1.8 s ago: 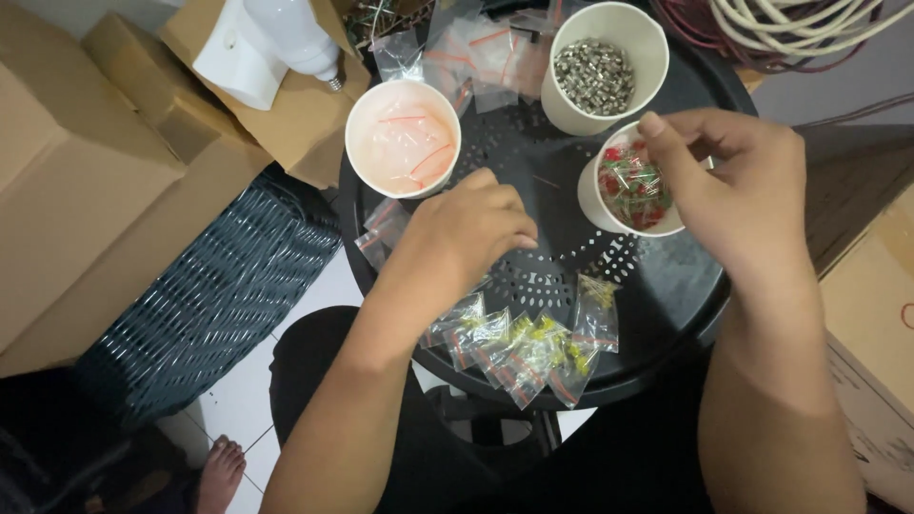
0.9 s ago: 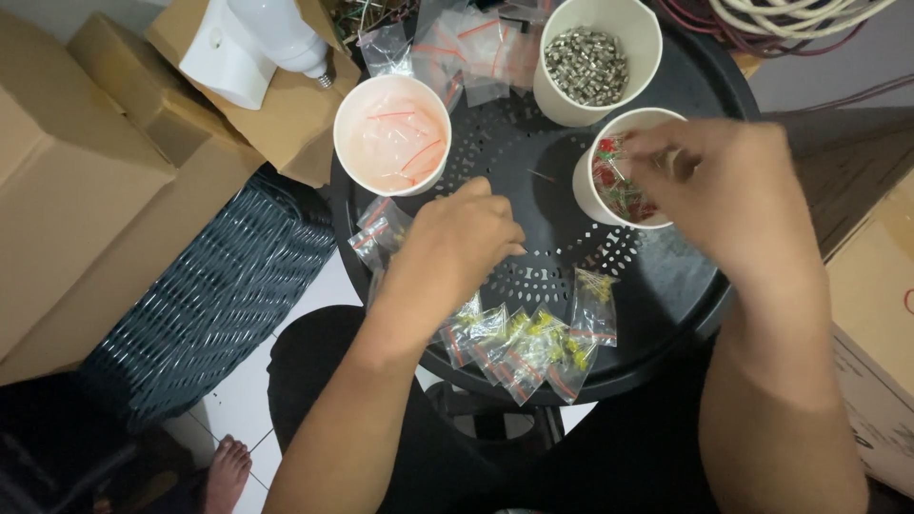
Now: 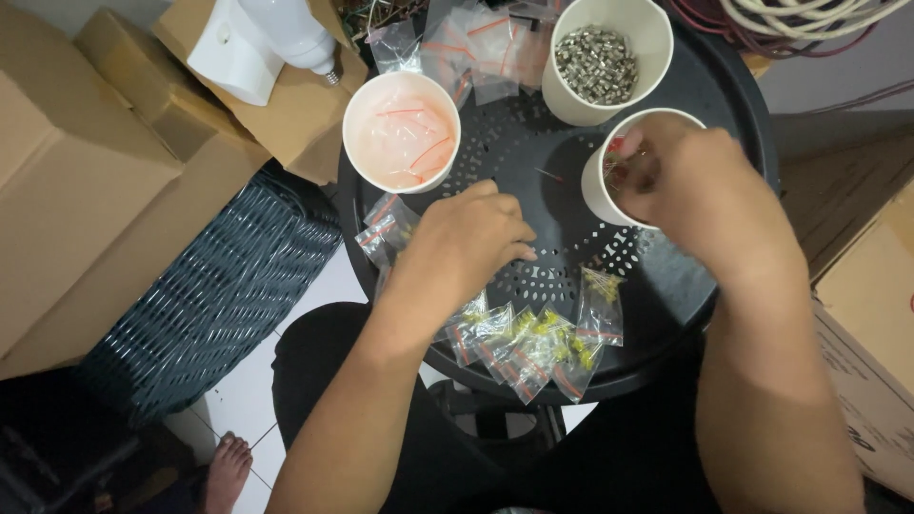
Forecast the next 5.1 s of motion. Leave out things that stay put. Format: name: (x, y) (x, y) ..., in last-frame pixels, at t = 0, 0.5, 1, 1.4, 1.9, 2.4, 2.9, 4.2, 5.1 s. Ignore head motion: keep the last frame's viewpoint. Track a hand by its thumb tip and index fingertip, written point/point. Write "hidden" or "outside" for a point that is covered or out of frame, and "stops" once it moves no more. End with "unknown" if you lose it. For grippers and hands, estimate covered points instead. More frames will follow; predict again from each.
left hand: (530, 249)/(527, 245) (535, 249)/(530, 238) (532, 247)/(527, 240) (535, 248)/(528, 237) (543, 250)/(531, 232) (545, 249)/(532, 232) (545, 240)/(530, 223) (558, 191)/(562, 195) (529, 244)/(554, 188)
right hand: (632, 191)/(620, 163) (657, 172)/(657, 139) (666, 178)/(641, 150) (658, 160)/(666, 121) (653, 144)/(675, 117) (646, 176)/(627, 180) (643, 152)/(642, 143) (578, 213)/(610, 176) (639, 121)/(666, 116)

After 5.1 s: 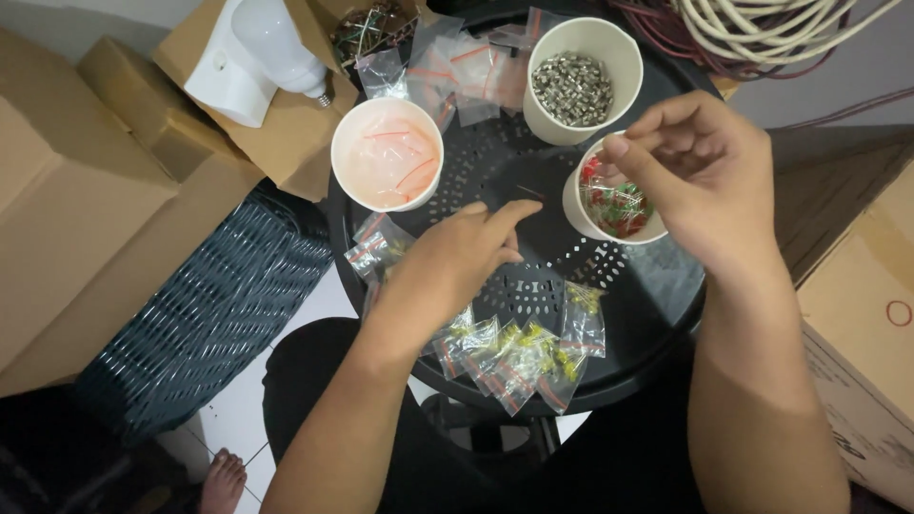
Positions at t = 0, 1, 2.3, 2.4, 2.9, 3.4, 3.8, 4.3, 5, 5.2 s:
green LED: hidden hidden hidden hidden hidden hidden hidden hidden (575, 192) (546, 210)
left hand: (510, 259)/(532, 206) (516, 272)/(534, 220) (538, 219)/(528, 201) (532, 212)/(517, 189) (530, 223)/(500, 175) (485, 273)/(540, 197) (493, 272)/(561, 205) (527, 273)/(555, 213) (531, 220)/(535, 196) (534, 221)/(534, 198)
right hand: (605, 144)/(630, 140) (615, 197)/(604, 176) (565, 206)/(564, 191) (566, 204)/(568, 190) (551, 212)/(551, 201) (626, 124)/(611, 121) (619, 131)/(626, 134) (614, 190)/(606, 174) (586, 203)/(585, 198) (558, 218)/(557, 221)

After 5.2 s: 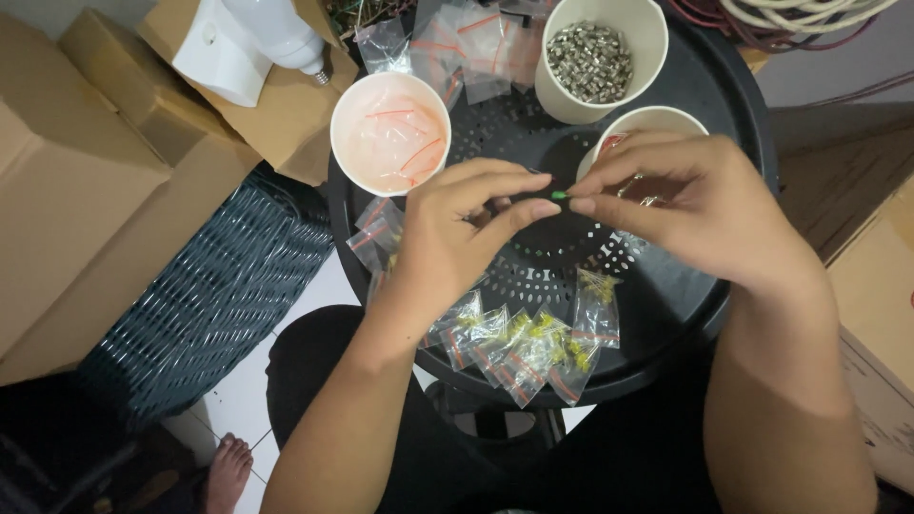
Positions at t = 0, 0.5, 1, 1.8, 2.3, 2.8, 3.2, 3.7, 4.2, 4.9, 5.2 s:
green LED: hidden hidden hidden hidden (591, 165) (561, 185) hidden hidden hidden hidden hidden
left hand: (548, 208)/(549, 182) (533, 230)/(539, 229) (516, 259)/(535, 260) (556, 232)/(553, 203) (555, 207)/(556, 163) (552, 194)/(551, 183) (562, 252)/(559, 254) (559, 255)/(536, 266) (557, 265)/(532, 270) (568, 235)/(539, 252) (573, 232)/(563, 235)
right hand: (574, 204)/(574, 207) (621, 136)/(624, 133) (674, 87)/(677, 113) (617, 149)/(613, 165) (630, 139)/(627, 162) (585, 172)/(589, 202) (658, 126)/(670, 138) (658, 139)/(675, 147) (653, 206)/(638, 178) (632, 174)/(631, 176) (647, 156)/(627, 155)

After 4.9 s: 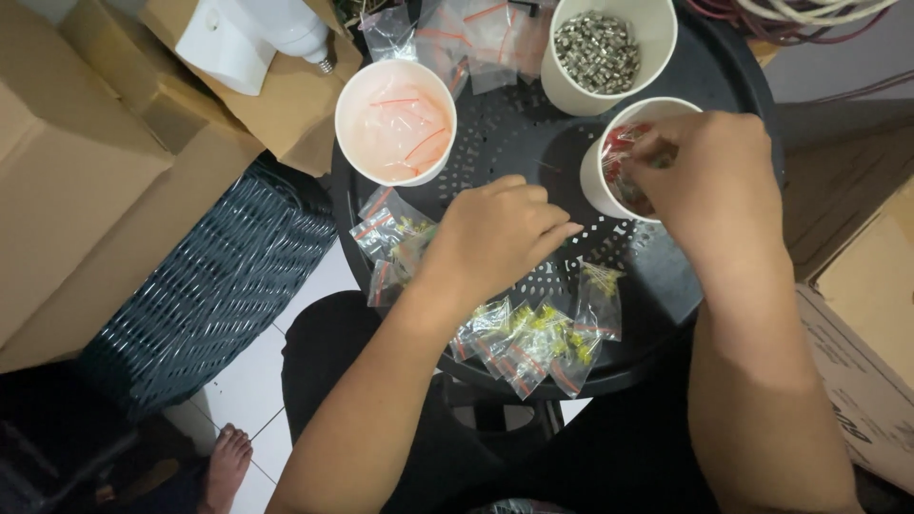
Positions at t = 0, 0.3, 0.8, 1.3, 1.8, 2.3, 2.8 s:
left hand: (575, 226)/(545, 243) (580, 222)/(570, 226) (620, 205)/(604, 178) (595, 192)/(603, 175) (581, 184)/(587, 167) (582, 226)/(590, 230) (579, 226)/(566, 241)
right hand: (640, 165)/(638, 168) (657, 147)/(636, 145) (657, 148)/(629, 104) (619, 162)/(609, 160) (605, 166)/(592, 168) (685, 102)/(664, 111) (666, 101)/(655, 112)

